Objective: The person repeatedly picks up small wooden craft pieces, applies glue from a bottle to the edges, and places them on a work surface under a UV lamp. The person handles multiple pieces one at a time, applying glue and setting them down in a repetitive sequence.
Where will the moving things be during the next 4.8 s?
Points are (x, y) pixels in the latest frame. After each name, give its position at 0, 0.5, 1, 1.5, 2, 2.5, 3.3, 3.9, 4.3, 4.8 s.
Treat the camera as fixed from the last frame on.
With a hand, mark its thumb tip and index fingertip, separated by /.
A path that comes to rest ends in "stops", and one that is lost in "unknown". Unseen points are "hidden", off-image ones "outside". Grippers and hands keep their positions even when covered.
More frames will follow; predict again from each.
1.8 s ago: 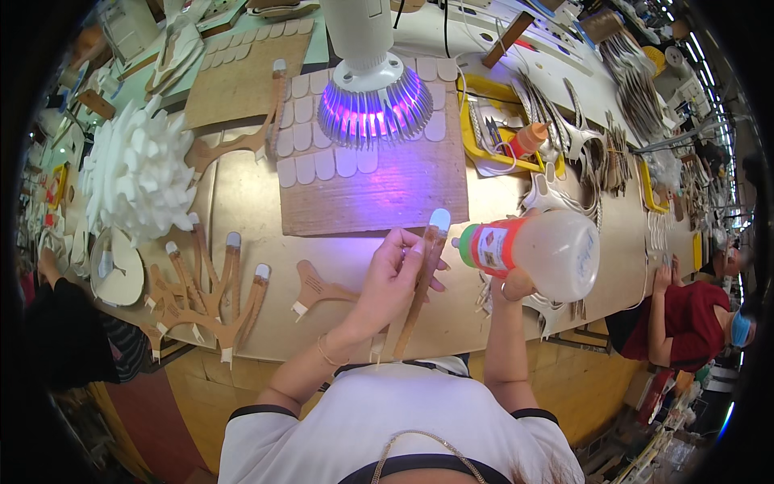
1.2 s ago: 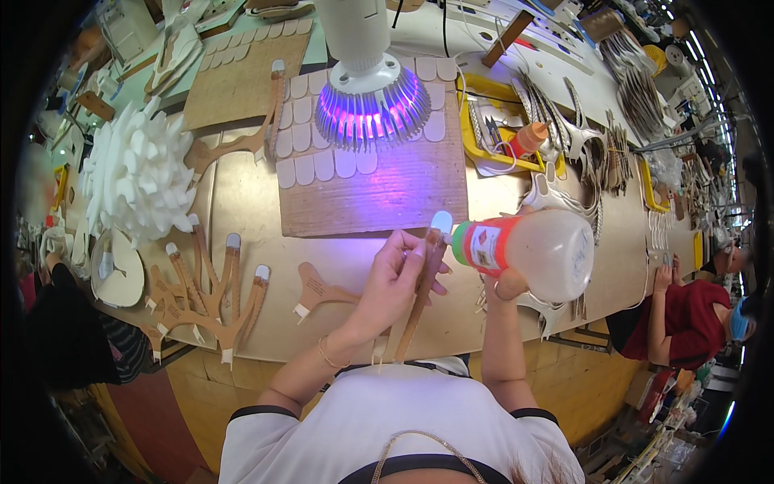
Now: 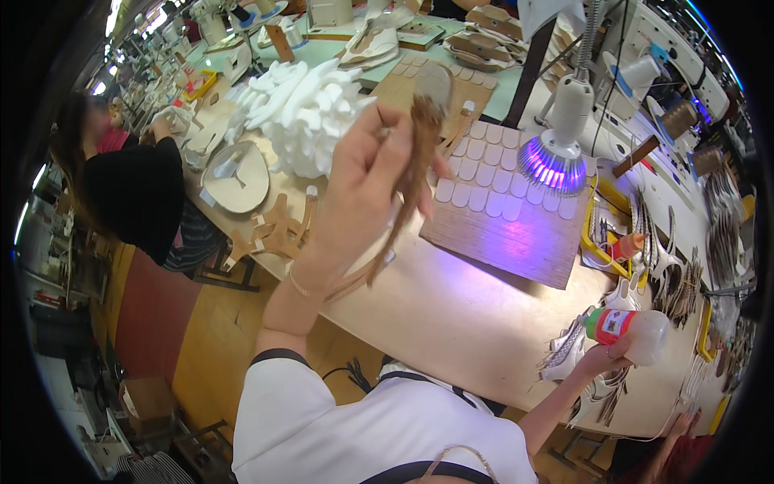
glue bottle with red label and green cap: (626, 332) (620, 343) (618, 350) (623, 394) (615, 465) (601, 467) (619, 445) (613, 382) (590, 313) (569, 248)
tan branched strap piece with pale tip: (393, 230) (430, 141) (433, 149) (411, 158) stops
tan branched strap piece with pale tip: hidden hidden hidden hidden (589, 375) (579, 380) (488, 333) (475, 329) (459, 310) (445, 277)
left hand: (403, 126)/(414, 137) (417, 103)/(417, 108) (422, 119)/(416, 115) (454, 127)/(449, 110) (533, 268)/(509, 231) (568, 384)/(580, 376) (458, 349)/(441, 321) (538, 331)/(541, 322) (532, 291)/(531, 283) (515, 243)/(516, 231)
right hand: (628, 339)/(642, 336) (622, 346)/(635, 346) (622, 351)/(632, 353) (629, 403)/(633, 398) (622, 483)/(628, 463) (605, 483)/(616, 460) (627, 457)/(633, 433) (641, 396)/(622, 349) (630, 337)/(590, 280) (614, 259)/(572, 214)

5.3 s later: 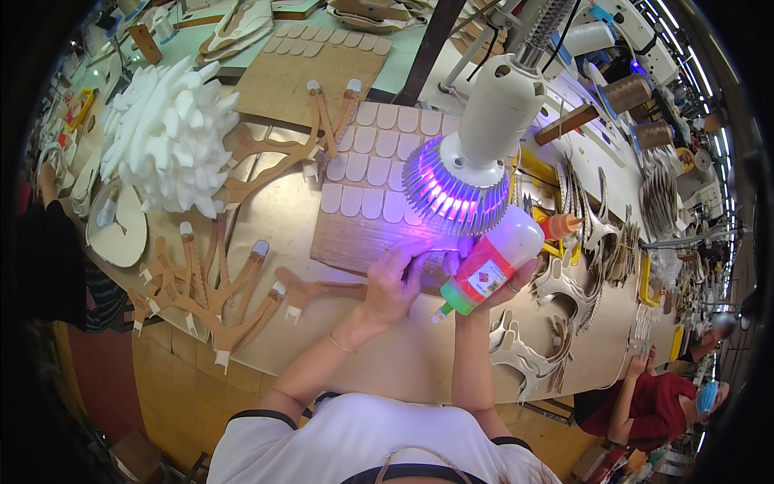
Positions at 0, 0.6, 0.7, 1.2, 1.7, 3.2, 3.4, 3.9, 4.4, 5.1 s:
glue bottle with red label and green cap: (492, 260) (529, 290) (536, 290) (564, 283) (554, 281) (521, 280) (527, 277) (533, 264) (542, 269) (542, 272)
tan branched strap piece with pale tip: (357, 292) (435, 348) (437, 345) (424, 344) (423, 339) (419, 348) (420, 349) (417, 349) (413, 349) (404, 351)
left hand: (422, 255)/(425, 243) (458, 288)/(459, 284) (455, 282)/(459, 282) (451, 269)/(461, 273) (456, 267)/(458, 271) (450, 280)/(453, 286) (450, 280)/(452, 285) (445, 286)/(446, 291) stops
right hand: (547, 267)/(500, 218) (578, 301)/(529, 246) (584, 304)/(545, 246) (592, 295)/(578, 260) (529, 282)/(574, 260) (476, 276)/(525, 258) (475, 273)/(532, 256) (485, 265)/(540, 236) (502, 270)/(543, 247) (503, 271)/(538, 251)

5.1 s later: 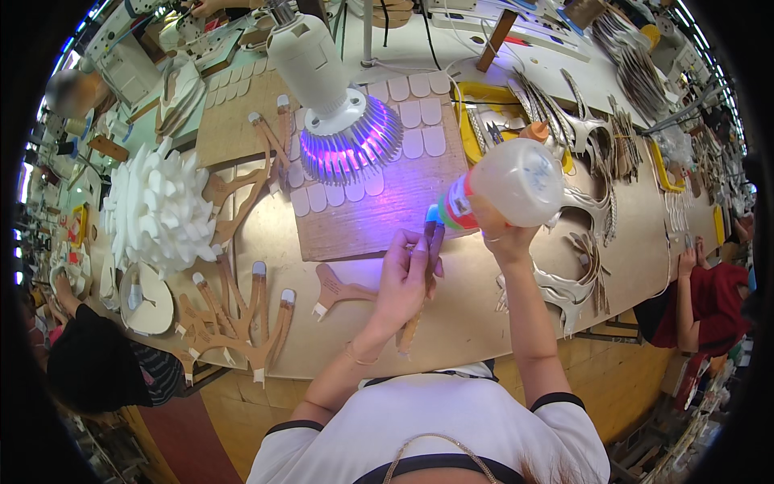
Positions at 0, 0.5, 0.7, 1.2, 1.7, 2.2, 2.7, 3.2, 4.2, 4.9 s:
glue bottle with red label and green cap: (504, 189) (502, 221) (505, 226) (522, 213) (520, 212) (507, 225) (525, 212) (597, 221) (609, 261) (604, 275)
tan branched strap piece with pale tip: (414, 318) (415, 322) (417, 322) (416, 323) (418, 328) (414, 331) (410, 321) (434, 304) (324, 247) (243, 192)
left hand: (424, 240)/(427, 245) (422, 239)/(427, 244) (426, 238)/(430, 244) (426, 241)/(430, 245) (430, 246)/(435, 251) (434, 250)/(437, 250) (434, 254)/(433, 256) (457, 248)/(459, 245) (317, 249)/(299, 258) (248, 191)/(240, 208)
right hand: (460, 203)/(493, 169) (449, 243)/(489, 196) (459, 244)/(479, 207) (479, 233)/(514, 197) (481, 226)/(519, 194) (450, 250)/(464, 209) (481, 220)/(508, 193) (610, 227)/(606, 208) (625, 259)/(615, 254) (616, 281)/(617, 277)

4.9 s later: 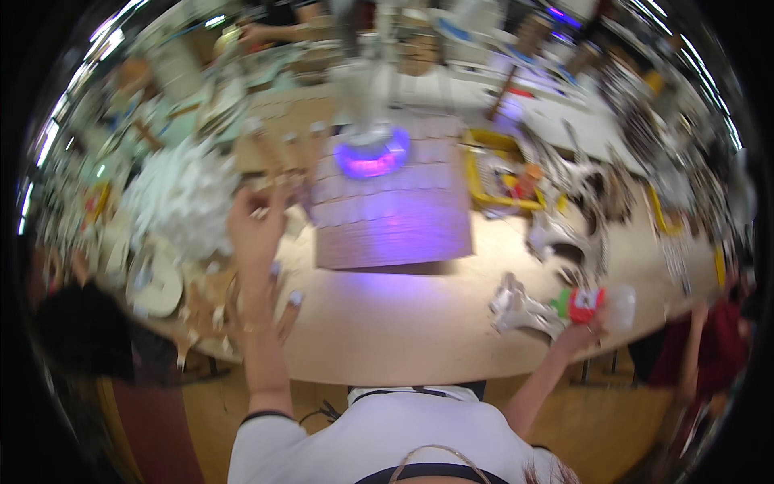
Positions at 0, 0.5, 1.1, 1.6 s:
glue bottle with red label and green cap: (594, 305) (623, 371) (622, 350) (604, 338)
tan branched strap piece with pale tip: (276, 194) (500, 338) (452, 352) (339, 361)
left hand: (281, 193)/(270, 207) (507, 329)/(490, 322) (460, 351)/(445, 349) (349, 360)/(333, 360)
right hand: (604, 308)/(607, 308) (634, 377)/(634, 364) (634, 353)/(633, 342) (614, 339)/(613, 328)

